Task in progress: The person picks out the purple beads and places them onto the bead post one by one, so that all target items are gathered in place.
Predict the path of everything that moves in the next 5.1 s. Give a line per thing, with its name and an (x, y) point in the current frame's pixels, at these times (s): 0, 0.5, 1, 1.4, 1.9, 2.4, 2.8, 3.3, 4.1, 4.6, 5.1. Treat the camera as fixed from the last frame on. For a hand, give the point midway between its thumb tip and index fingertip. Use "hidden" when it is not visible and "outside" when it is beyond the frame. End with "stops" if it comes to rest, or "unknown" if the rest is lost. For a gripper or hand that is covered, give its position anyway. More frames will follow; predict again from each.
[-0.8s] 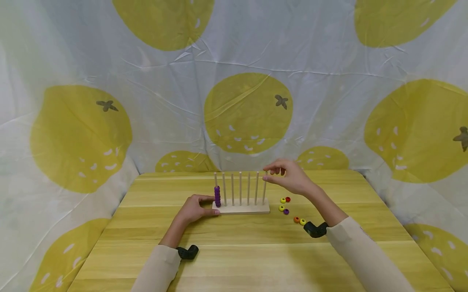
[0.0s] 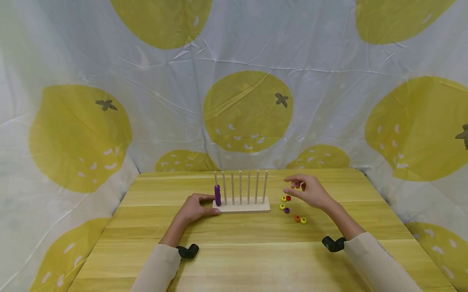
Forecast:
purple bead: (287, 210) (287, 210) (287, 210) (287, 210) (287, 209) (287, 209) (289, 208) (288, 197) (281, 177) (271, 168) (261, 165)
right hand: (280, 187) (283, 202) (282, 209) (282, 212) (282, 213) (283, 212) (284, 210) (284, 200) (277, 180) (268, 172) (256, 167)

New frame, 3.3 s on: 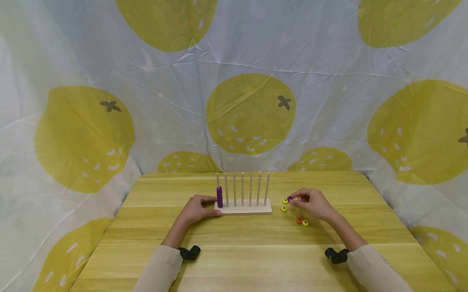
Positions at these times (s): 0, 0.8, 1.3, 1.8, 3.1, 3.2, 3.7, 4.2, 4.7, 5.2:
purple bead: (290, 199) (283, 179) (273, 169) (263, 166) (228, 167) (226, 167) (218, 170) (218, 172) (218, 185) (218, 185)
right hand: (285, 202) (279, 182) (270, 174) (259, 168) (222, 169) (220, 170) (212, 173) (211, 175) (214, 174) (227, 171)

